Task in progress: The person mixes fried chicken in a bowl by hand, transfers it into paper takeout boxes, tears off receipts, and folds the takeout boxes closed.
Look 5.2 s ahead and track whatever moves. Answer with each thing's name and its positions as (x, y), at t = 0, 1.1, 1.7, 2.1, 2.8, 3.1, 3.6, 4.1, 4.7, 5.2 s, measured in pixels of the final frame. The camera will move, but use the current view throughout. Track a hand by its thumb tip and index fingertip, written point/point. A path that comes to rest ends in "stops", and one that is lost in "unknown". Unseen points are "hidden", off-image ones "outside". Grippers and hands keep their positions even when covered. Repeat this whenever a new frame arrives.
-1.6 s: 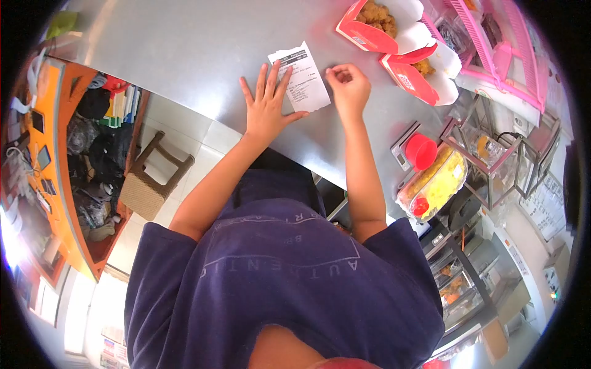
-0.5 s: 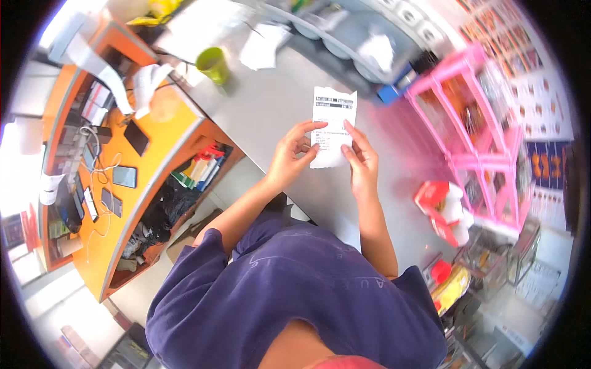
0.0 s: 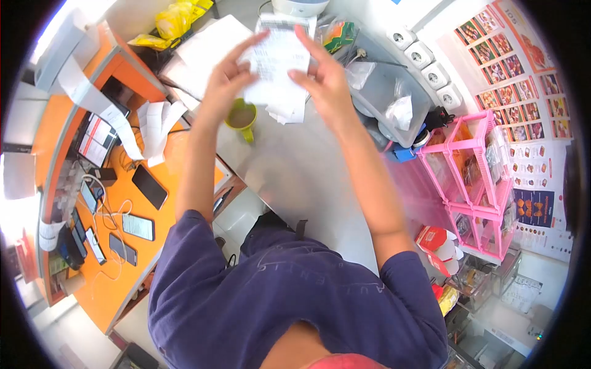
white paper order receipt: (278, 63) (289, 99) stops
red paper takeout box of fried chicken: (434, 242) (434, 242) (437, 243) (354, 222) (330, 224) (329, 220) (342, 211) (342, 217) stops
left hand: (256, 80)/(261, 35) (401, 187)/(413, 169) (427, 254)/(443, 232) (350, 251)/(353, 217) (303, 231)/(324, 215) (306, 222)/(323, 213) (321, 229)/(331, 208) (327, 232)/(342, 210) (327, 215)/(337, 212) (329, 225)/(342, 213)
right hand: (289, 75)/(296, 29) (406, 238)/(408, 238) (424, 253)/(431, 254) (373, 245)/(386, 233) (314, 248)/(341, 233) (316, 240)/(335, 229) (343, 229)/(353, 220) (343, 232)/(351, 229) (338, 229)/(346, 225) (345, 235)/(346, 232)

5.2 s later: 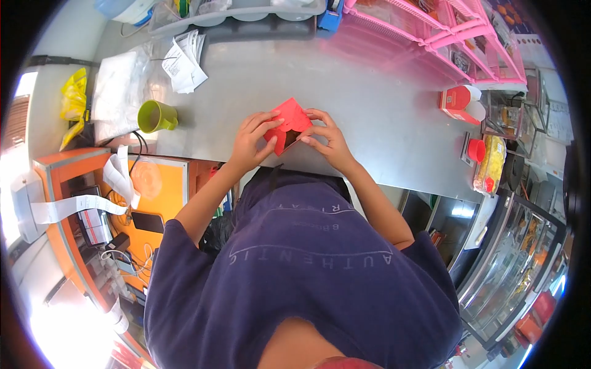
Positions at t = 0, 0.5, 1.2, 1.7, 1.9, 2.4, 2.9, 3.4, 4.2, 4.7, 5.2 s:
red paper takeout box of fried chicken: (287, 126) (288, 129) (289, 132) (294, 130) (297, 123) (303, 128) (307, 126) (305, 123) (297, 119) stops
left hand: (280, 142)/(281, 121) (288, 155)/(283, 123) (284, 143)/(282, 127) (290, 136)/(275, 112) (284, 124)/(281, 108) (284, 115)/(285, 115) (285, 116)/(286, 116) (286, 118)/(286, 112) (284, 120)/(280, 117) stops
right hand: (302, 142)/(302, 137) (296, 140)/(303, 137) (293, 123)/(306, 106) (297, 125)/(309, 110) (298, 110)/(309, 92) (299, 130)/(308, 125) (296, 123)/(305, 121) (294, 121)/(303, 119) (294, 116)/(301, 110) (285, 131)/(291, 104) (281, 135)/(280, 109)

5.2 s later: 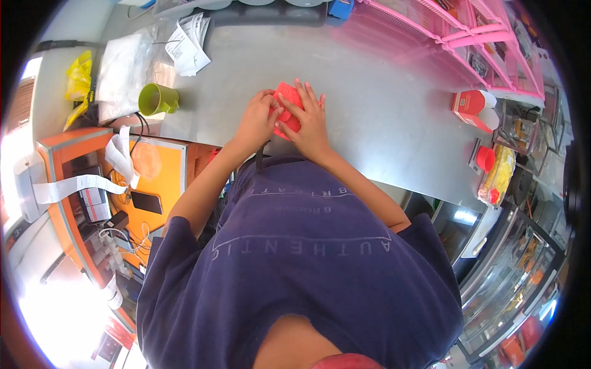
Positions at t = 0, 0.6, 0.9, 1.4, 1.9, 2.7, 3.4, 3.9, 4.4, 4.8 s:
red paper takeout box of fried chicken: (288, 110) (294, 112) (290, 113) (289, 112) (289, 112) (281, 111) (266, 117) stops
long strip of printed order labels: (120, 159) (120, 159) (120, 159) (120, 159) (120, 159) (120, 159) (103, 153) (123, 152) (143, 156) (174, 180)
left hand: (280, 108)/(275, 107) (282, 108)/(275, 107) (281, 114)/(285, 92) (289, 120)/(293, 91) (292, 119)/(288, 86) (251, 87)/(238, 65) (75, 209)/(74, 197) (103, 215)/(112, 196) (128, 230)/(132, 216) (137, 229)/(128, 210)
right hand: (278, 125)/(279, 97) (292, 120)/(298, 112) (300, 119)/(307, 96) (299, 111)/(307, 88) (298, 110)/(306, 87) (268, 123)/(276, 86) (105, 206)/(94, 190) (76, 184)/(78, 180) (85, 148)/(93, 146) (133, 173)/(145, 174)

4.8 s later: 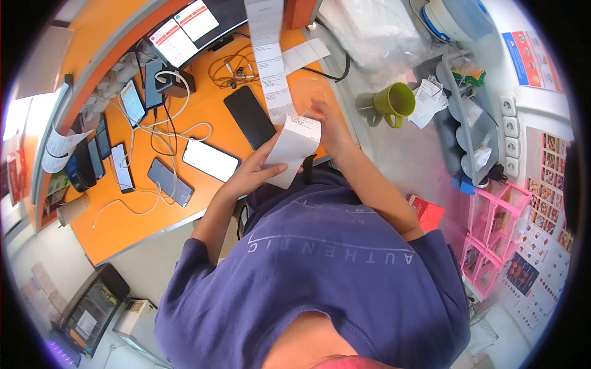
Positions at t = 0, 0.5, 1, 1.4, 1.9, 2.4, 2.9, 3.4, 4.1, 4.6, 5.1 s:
long strip of printed order labels: (297, 138) (304, 114) (307, 108) (312, 96) (300, 89) (287, 104) (285, 73) (279, 51) (303, 54) (322, 80) (312, 109)
left hand: (287, 168)/(287, 128) (284, 170)/(287, 138) (281, 170)/(287, 147) (283, 173)/(293, 154) (248, 107)/(291, 107) (288, 81)/(305, 60) (269, 15)/(306, 0) outside outside outside/(413, 45) unknown
right hand: (315, 100)/(303, 108) (322, 91)/(303, 76) (328, 78)/(310, 62) (338, 59)/(320, 39) (305, 105)/(292, 82) (293, 149)/(281, 139) (293, 149)/(280, 142) (293, 157)/(284, 150) (286, 143)/(278, 123) (418, 5)/outside unknown

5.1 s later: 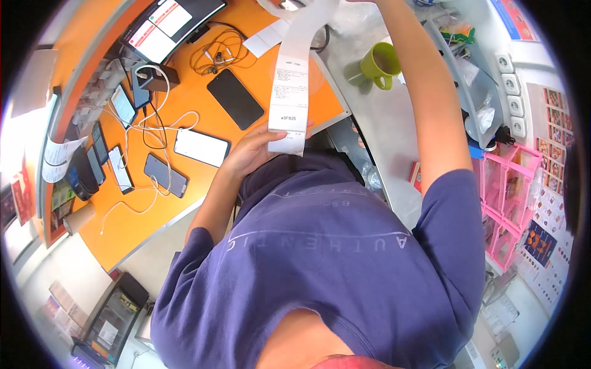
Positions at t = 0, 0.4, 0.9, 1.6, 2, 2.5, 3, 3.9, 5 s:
long strip of printed order labels: (295, 82) (292, 104) (286, 104) (283, 106) (281, 106) (281, 106) (279, 106) (281, 109) (255, 107)

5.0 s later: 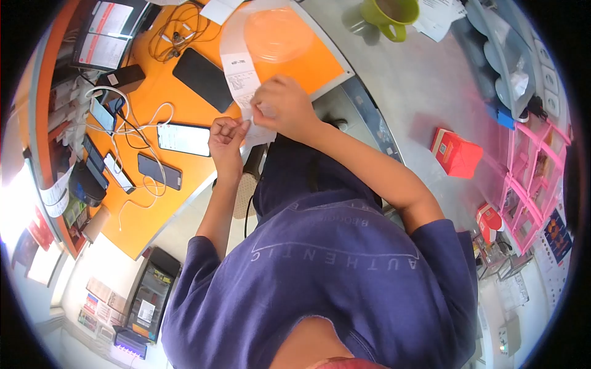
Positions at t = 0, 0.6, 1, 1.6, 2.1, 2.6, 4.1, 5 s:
red paper takeout box of fried chicken: (456, 153) (456, 153) (458, 152) (453, 147) (453, 147) (453, 147) (449, 141) (453, 131)
long strip of printed order labels: (240, 76) (206, 40) stops
small white order label: (259, 125) (469, 165) (457, 144) (450, 148) (452, 158) (451, 154) (447, 144) (457, 135)
red pen: hidden hidden hidden hidden hidden hidden (486, 180) (477, 142)
left hand: (244, 124)/(232, 123) (432, 179)/(446, 153) (450, 175)/(469, 165) (448, 164)/(473, 165) (447, 164)/(476, 159) (452, 163)/(475, 162) (449, 159)/(468, 154) (431, 142)/(439, 120)
right hand: (260, 106)/(257, 100) (483, 193)/(482, 192) (463, 177)/(469, 178) (520, 146)/(523, 144) (543, 104)/(542, 106) (557, 135)/(560, 134) (481, 150)/(479, 164) (482, 136)/(486, 125)

